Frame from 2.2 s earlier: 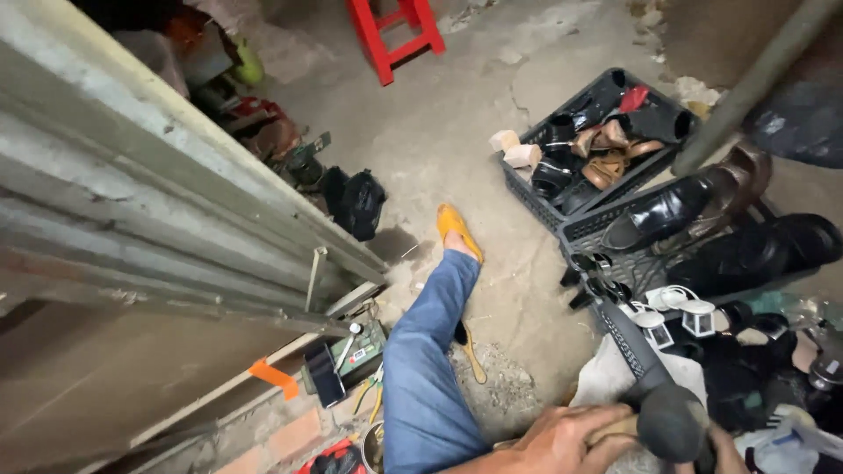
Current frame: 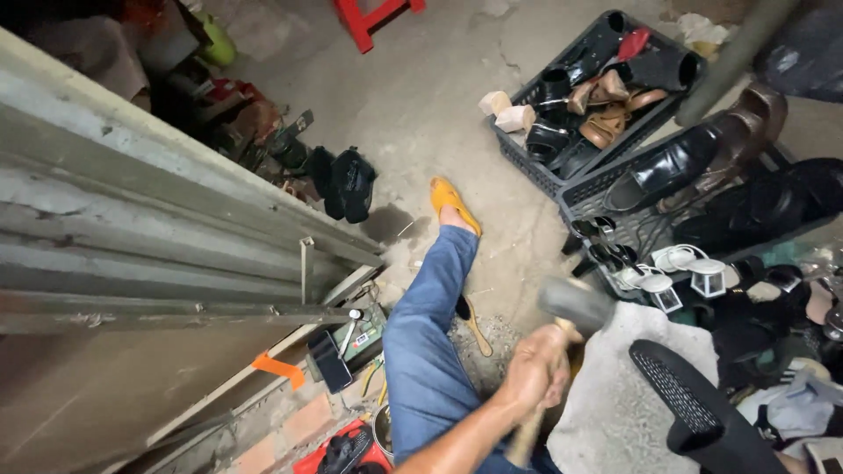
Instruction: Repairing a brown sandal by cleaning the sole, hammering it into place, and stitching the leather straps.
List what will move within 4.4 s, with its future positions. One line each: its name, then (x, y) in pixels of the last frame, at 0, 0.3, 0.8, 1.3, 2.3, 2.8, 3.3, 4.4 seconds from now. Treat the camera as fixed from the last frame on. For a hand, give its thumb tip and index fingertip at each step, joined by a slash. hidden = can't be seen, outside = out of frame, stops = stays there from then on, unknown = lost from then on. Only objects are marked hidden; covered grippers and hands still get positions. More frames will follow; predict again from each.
rubber mallet with wooden handle: (569, 316) (606, 344) (598, 336) (587, 389) (630, 396) (633, 384) (625, 373) (662, 396)
black slide sandal with dotted footbed: (701, 411) (701, 402) (677, 397) (677, 380) (700, 409) (690, 400) (700, 415) (706, 422)
left hand: (575, 339)/(584, 356) (584, 356)/(596, 365) (587, 366)/(595, 377) (585, 415)/(562, 428) (607, 421)/(609, 415) (611, 407)/(615, 382) (614, 396)/(607, 387) (622, 418)/(627, 400)
right hand: (785, 391)/(790, 340) (685, 334)/(695, 292) (672, 469)/(692, 441) (707, 428)/(699, 387) (686, 453)/(707, 416) (689, 412)/(715, 444) (685, 409)/(706, 409) (712, 456)/(732, 426)

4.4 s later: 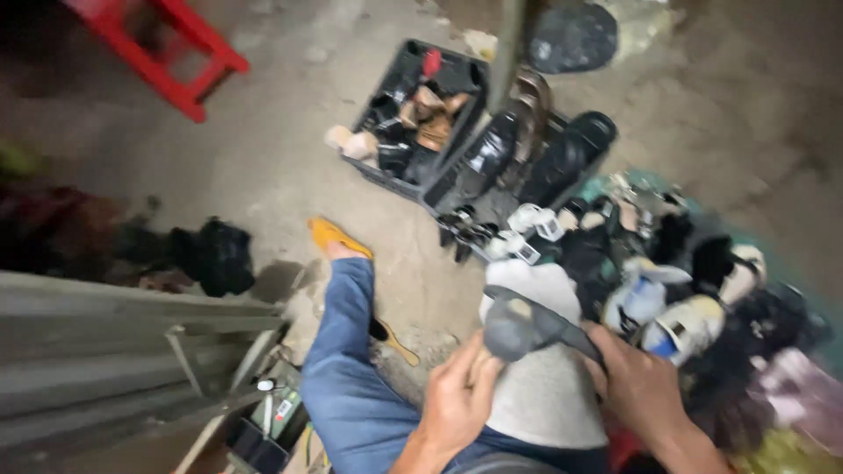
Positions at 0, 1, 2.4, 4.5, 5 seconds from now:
rubber mallet with wooden handle: (516, 329) (469, 298) (495, 332) (399, 320) (399, 320)
black slide sandal with dotted footbed: (569, 334) (551, 332) (566, 315) hidden (557, 321)
yellow wooden shoe brush: (390, 340) (390, 340) (390, 340) (414, 350) (441, 302)
left hand: (495, 362)/(497, 345) (462, 326)/(461, 348) (490, 356)/(480, 377) (429, 355)/(438, 353) (447, 333)/(430, 313)
right hand: (582, 358)/(584, 328) (593, 364)/(595, 330) (572, 328)/(564, 339) unknown

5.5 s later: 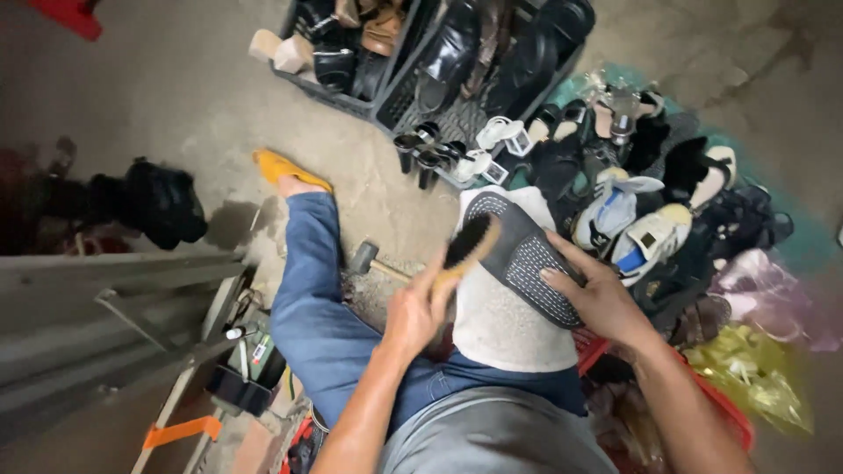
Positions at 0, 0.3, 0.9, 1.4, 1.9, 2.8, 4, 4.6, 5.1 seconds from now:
black slide sandal with dotted footbed: (526, 258) (528, 261) (527, 259) (527, 263) (531, 260) (532, 264) (526, 259) (533, 264) (527, 241)
yellow wooden shoe brush: (466, 252) (466, 258) (455, 253) (467, 267) (451, 237) (500, 250) (492, 237) (492, 253) (440, 232)
left hand: (458, 286)/(448, 252) (454, 287)/(444, 253) (463, 290)/(448, 252) (473, 300)/(458, 260) (454, 274)/(449, 241) (470, 280)/(468, 254) (471, 259)/(470, 237) (482, 297)/(490, 283) (451, 275)/(456, 245)

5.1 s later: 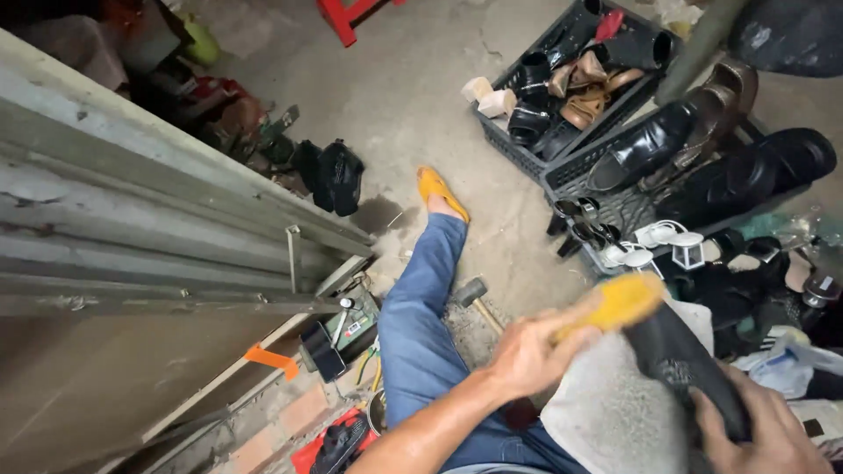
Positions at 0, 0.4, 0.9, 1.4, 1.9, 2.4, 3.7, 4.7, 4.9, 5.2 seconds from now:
black slide sandal with dotted footbed: (678, 358) (646, 331) (676, 374) (697, 383) (645, 343) (655, 344) (713, 380) (708, 407) (704, 411) (672, 374)
yellow wooden shoe brush: (614, 307) (648, 371) (629, 350) (634, 331) (601, 314) (602, 310) (654, 352) (612, 344) (618, 348) (627, 355)
left hand: (595, 351)/(610, 326) (591, 383)/(611, 356) (587, 366)/(607, 355) (601, 359)/(616, 318) (597, 337)/(594, 295) (591, 327)/(594, 296) (647, 397)/(641, 347) (607, 370)/(601, 326) (608, 375)/(608, 333) (621, 378)/(624, 334)
right hand: (698, 397)/(721, 367) (688, 395)/(704, 371) (686, 408)/(703, 377) (697, 442)/(724, 375) (629, 369)/(658, 328) (635, 352)/(666, 325) (717, 425)/(771, 405) (740, 462)/(742, 399) (717, 463)/(727, 389) (665, 403)/(670, 360)

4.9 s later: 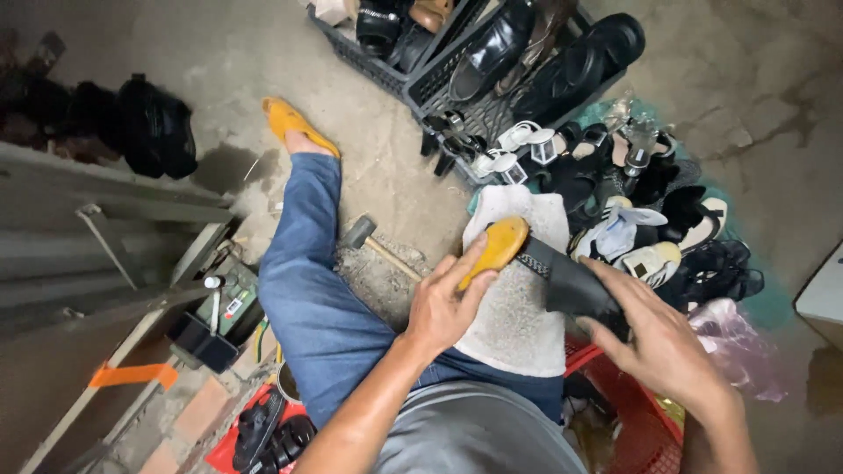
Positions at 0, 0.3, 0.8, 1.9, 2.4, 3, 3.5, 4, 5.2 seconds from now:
black slide sandal with dotted footbed: (569, 283) (542, 259) (528, 250) (562, 264) (554, 261) (547, 260) (546, 263) (535, 256) (527, 263)
yellow wooden shoe brush: (495, 250) (505, 255) (491, 244) (518, 253) (473, 220) (472, 218) (476, 223) (499, 229) (479, 264)
left hand: (492, 278)/(485, 239) (503, 278)/(499, 236) (491, 264)/(484, 226) (514, 283)/(509, 238) (478, 262)/(479, 238) (481, 251)/(473, 221) (483, 246)/(473, 214) (495, 264)/(487, 224) (474, 291)/(466, 255)
right hand: (583, 322)/(583, 259) (539, 286)/(538, 248) (528, 270)/(536, 257) (589, 307)/(594, 265) (600, 314)/(598, 270) (590, 296)/(595, 276) (581, 289)/(588, 267) (561, 286)/(563, 267) (547, 322)/(558, 284)

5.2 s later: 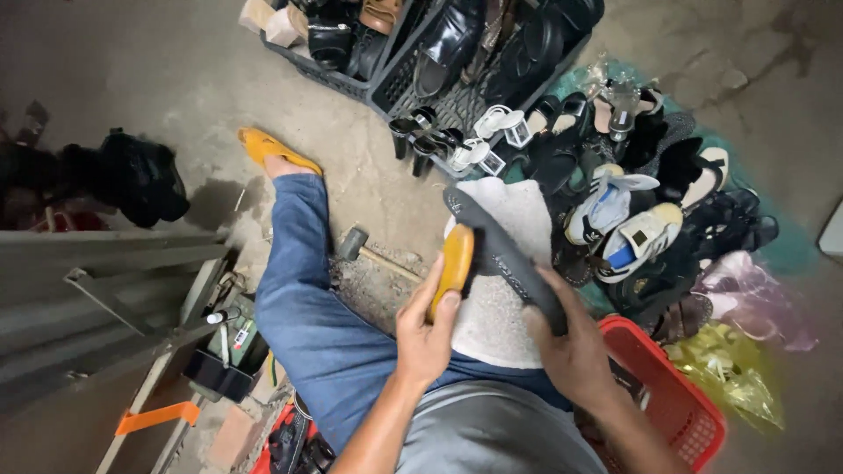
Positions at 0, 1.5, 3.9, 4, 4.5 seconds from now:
black slide sandal with dotted footbed: (504, 258) (497, 174) (300, 472) (291, 455) (272, 471)
yellow wooden shoe brush: (454, 266) (478, 258) outside outside (250, 427)
left hand: (452, 295)/(441, 259) (469, 301)/(462, 262) outside outside (274, 428)/(275, 428)
right hand: (532, 316)/(539, 274) (510, 240)/(526, 196) (473, 221)/(509, 217) (457, 239)/(474, 222) (437, 308)/(447, 258)

